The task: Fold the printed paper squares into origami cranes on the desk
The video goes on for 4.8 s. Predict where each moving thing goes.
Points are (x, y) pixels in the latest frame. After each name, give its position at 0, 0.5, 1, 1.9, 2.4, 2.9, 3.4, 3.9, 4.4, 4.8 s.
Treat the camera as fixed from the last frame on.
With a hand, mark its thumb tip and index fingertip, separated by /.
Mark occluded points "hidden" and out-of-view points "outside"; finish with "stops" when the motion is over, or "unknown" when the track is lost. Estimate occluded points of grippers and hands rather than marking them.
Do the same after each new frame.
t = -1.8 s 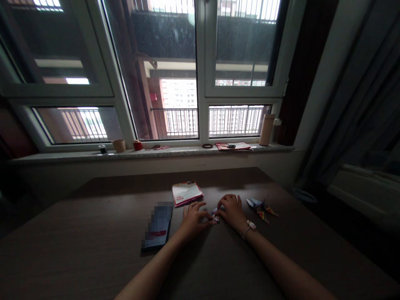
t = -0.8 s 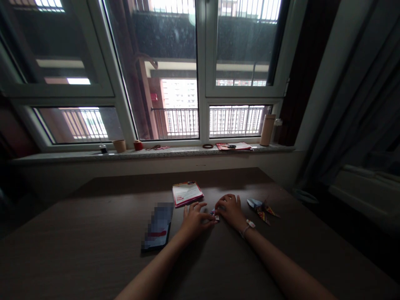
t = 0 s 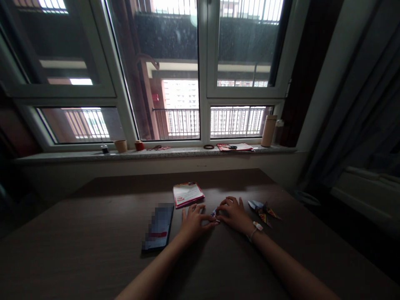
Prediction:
left hand: (216, 225)/(215, 220) (216, 226)/(214, 220) (215, 226)/(214, 220) (216, 225)/(215, 220) (216, 225)/(216, 220) (216, 225)/(215, 220) (214, 225)/(215, 221) (212, 222)/(212, 219) stops
right hand: (218, 217)/(216, 213) (218, 220)/(215, 213) (218, 216)/(216, 212) (220, 214)/(219, 213) (220, 216)/(219, 214) (221, 210)/(219, 209) (223, 211)/(220, 207) (222, 214)/(222, 214) stops

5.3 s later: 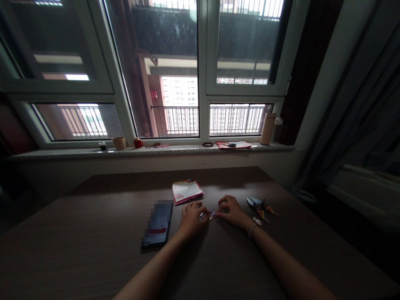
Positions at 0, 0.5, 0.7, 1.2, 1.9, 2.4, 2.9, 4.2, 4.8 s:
left hand: (209, 217)/(208, 214) (212, 219)/(209, 214) (211, 219)/(209, 214) (210, 219)/(208, 214) (205, 213)/(204, 206) (206, 214)/(206, 209) (208, 214)/(208, 207) (207, 216)/(208, 212) (208, 219)/(208, 216)
right hand: (216, 215)/(218, 214) (213, 216)/(217, 213) (216, 217)/(217, 213) (221, 215)/(216, 212) (217, 217)/(217, 218) (214, 214)/(213, 209) (213, 213)/(213, 207) (216, 213)/(213, 212) (215, 213)/(213, 212)

